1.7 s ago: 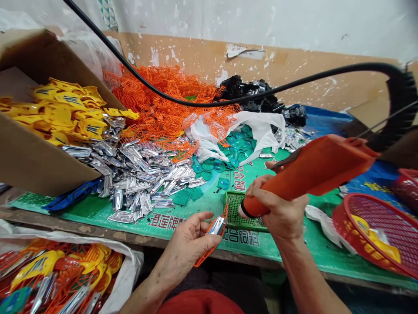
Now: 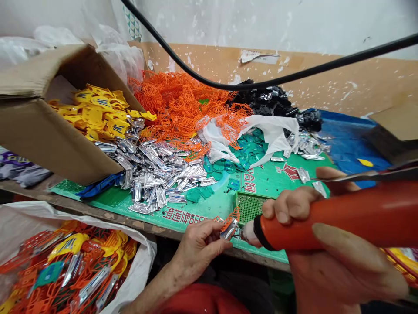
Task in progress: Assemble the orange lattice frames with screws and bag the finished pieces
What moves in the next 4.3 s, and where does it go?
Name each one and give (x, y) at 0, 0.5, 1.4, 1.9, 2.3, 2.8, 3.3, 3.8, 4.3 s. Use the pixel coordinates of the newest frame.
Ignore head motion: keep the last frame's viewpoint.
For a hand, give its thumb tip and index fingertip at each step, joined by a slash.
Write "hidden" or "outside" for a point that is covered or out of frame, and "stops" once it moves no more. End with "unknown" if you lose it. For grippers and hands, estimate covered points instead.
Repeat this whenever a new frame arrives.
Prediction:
orange electric screwdriver: (343, 218) (324, 215) (321, 239) (325, 243) (335, 230) (354, 190) (380, 135) stops
orange lattice frame: (227, 226) (226, 225) (227, 223) (228, 220) (227, 220) (229, 222) (232, 237) (211, 245) (198, 235)
left hand: (231, 241)/(234, 233) (232, 240)/(234, 236) (231, 239)/(237, 236) (230, 241)/(236, 240) (233, 239)/(237, 235) (231, 230)/(229, 226) (220, 236)/(221, 220) (203, 227)/(206, 225) (184, 216)/(186, 219)
right hand: (322, 222)/(329, 176) (296, 216)/(308, 175) (266, 230)/(296, 193) (268, 229)/(301, 200) (266, 221)/(296, 191) (301, 193)/(321, 175) unknown

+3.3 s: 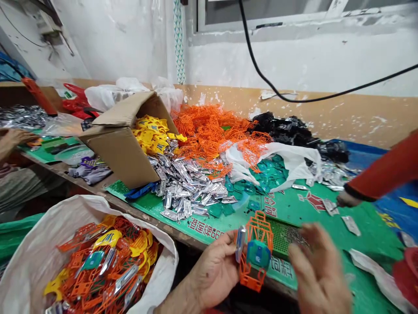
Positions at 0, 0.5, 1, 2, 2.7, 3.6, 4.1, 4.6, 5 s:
orange lattice frame: (256, 251) (235, 256) (222, 245) (245, 244) (249, 243) (252, 242) (256, 255) (258, 268) (262, 269)
chrome plastic side piece: hidden hidden hidden (249, 236) (254, 234) (259, 257) (262, 277) (274, 296) (279, 297)
left hand: (244, 248)/(245, 234) (229, 237)/(230, 238) (210, 226)/(212, 229) (236, 234)/(232, 220) (246, 248)/(253, 250) (255, 263)/(264, 257) (250, 286)/(258, 272) (247, 301)/(258, 281) (264, 312)/(260, 282)

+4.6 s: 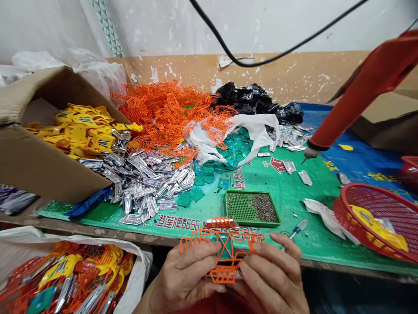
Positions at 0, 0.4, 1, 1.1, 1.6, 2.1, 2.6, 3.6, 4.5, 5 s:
orange lattice frame: (223, 250) (225, 253) (225, 255) (225, 255) (225, 257) (224, 248) (175, 209) (160, 209) (160, 205) (182, 208)
chrome plastic side piece: (235, 277) (236, 280) (236, 282) (236, 282) (235, 282) (225, 278) (210, 218) (203, 215) stops
left hand: (216, 285)/(222, 265) (224, 300)/(223, 267) (226, 299)/(225, 267) (226, 299)/(224, 266) (228, 303)/(221, 267) (213, 290)/(222, 251) (168, 223)/(175, 217) (149, 218)/(155, 218) (149, 221)/(150, 218) unknown
right hand: (238, 273)/(239, 276) (238, 276)/(242, 280) (238, 281)/(241, 284) (238, 279)/(242, 283) (240, 279)/(242, 286) (238, 279)/(239, 284) (218, 225)/(219, 229) (194, 181)/(189, 183) (195, 185)/(192, 182) (295, 181)/(300, 177)

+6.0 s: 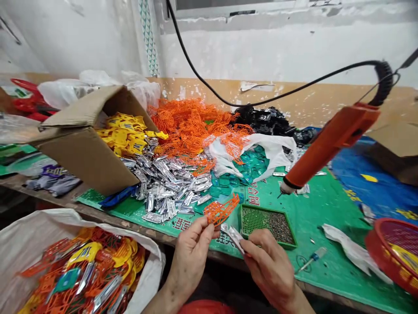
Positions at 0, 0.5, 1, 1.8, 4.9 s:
orange lattice frame: (221, 210) (224, 215) (225, 218) (201, 206) (196, 213)
chrome plastic side piece: (233, 236) (231, 242) (238, 237) (241, 227) (214, 232)
left hand: (217, 224)/(223, 220) (219, 230)/(226, 232) (221, 230)/(227, 227) (196, 216)/(198, 216) (191, 225)/(192, 223)
right hand: (249, 245)/(238, 244) (244, 247)/(235, 248) (237, 237)/(235, 237) (240, 229)/(238, 226) unknown

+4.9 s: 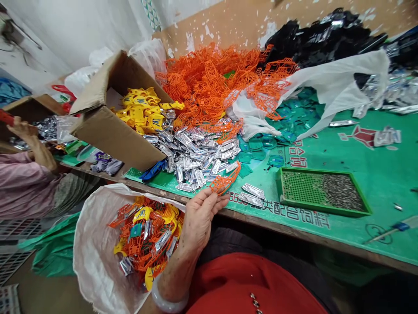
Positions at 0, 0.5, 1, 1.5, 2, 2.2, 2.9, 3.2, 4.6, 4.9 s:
orange lattice frame: (225, 181) (224, 182) (219, 180) (218, 180) (215, 180) (213, 180) (218, 181) (220, 180) (238, 180) (237, 177)
chrome plastic side piece: (253, 190) (253, 190) (253, 190) (253, 190) (249, 189) (249, 189) (248, 187) (248, 187) (248, 198) (247, 194)
left hand: (221, 193)/(221, 191) (220, 192)/(219, 193) (216, 191)/(216, 190) (214, 193)/(214, 189) (210, 192)/(209, 190) (209, 191)/(209, 190) (213, 191)/(213, 191) (216, 191)/(217, 190) (240, 195)/(239, 185) (240, 192)/(239, 182)

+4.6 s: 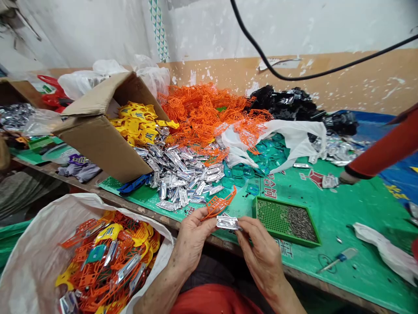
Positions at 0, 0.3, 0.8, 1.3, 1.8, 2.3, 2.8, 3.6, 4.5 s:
orange lattice frame: (220, 204) (219, 201) (215, 196) (213, 197) (209, 198) (181, 190) (185, 193) (215, 196) (226, 200)
chrome plastic side piece: (227, 222) (227, 219) (233, 219) (234, 217) (232, 216) (227, 216) (227, 216) hidden hidden
chrome plastic side piece: hidden hidden hidden hidden hidden hidden (216, 190) (221, 212) (231, 220)
left hand: (221, 219)/(221, 209) (221, 216)/(221, 207) (216, 208)/(215, 202) (212, 208)/(211, 204) (208, 208)/(207, 206) (179, 201)/(179, 200) (182, 203)/(183, 202) (219, 209)/(218, 198) (232, 216)/(229, 207)
right hand: (241, 230)/(235, 225) (242, 225)/(234, 224) (245, 229)/(240, 234) (243, 228)/(241, 233) (246, 229)/(237, 231) (232, 203)/(230, 205) (224, 185)/(220, 189) (228, 214)/(231, 201) (228, 225)/(222, 219)

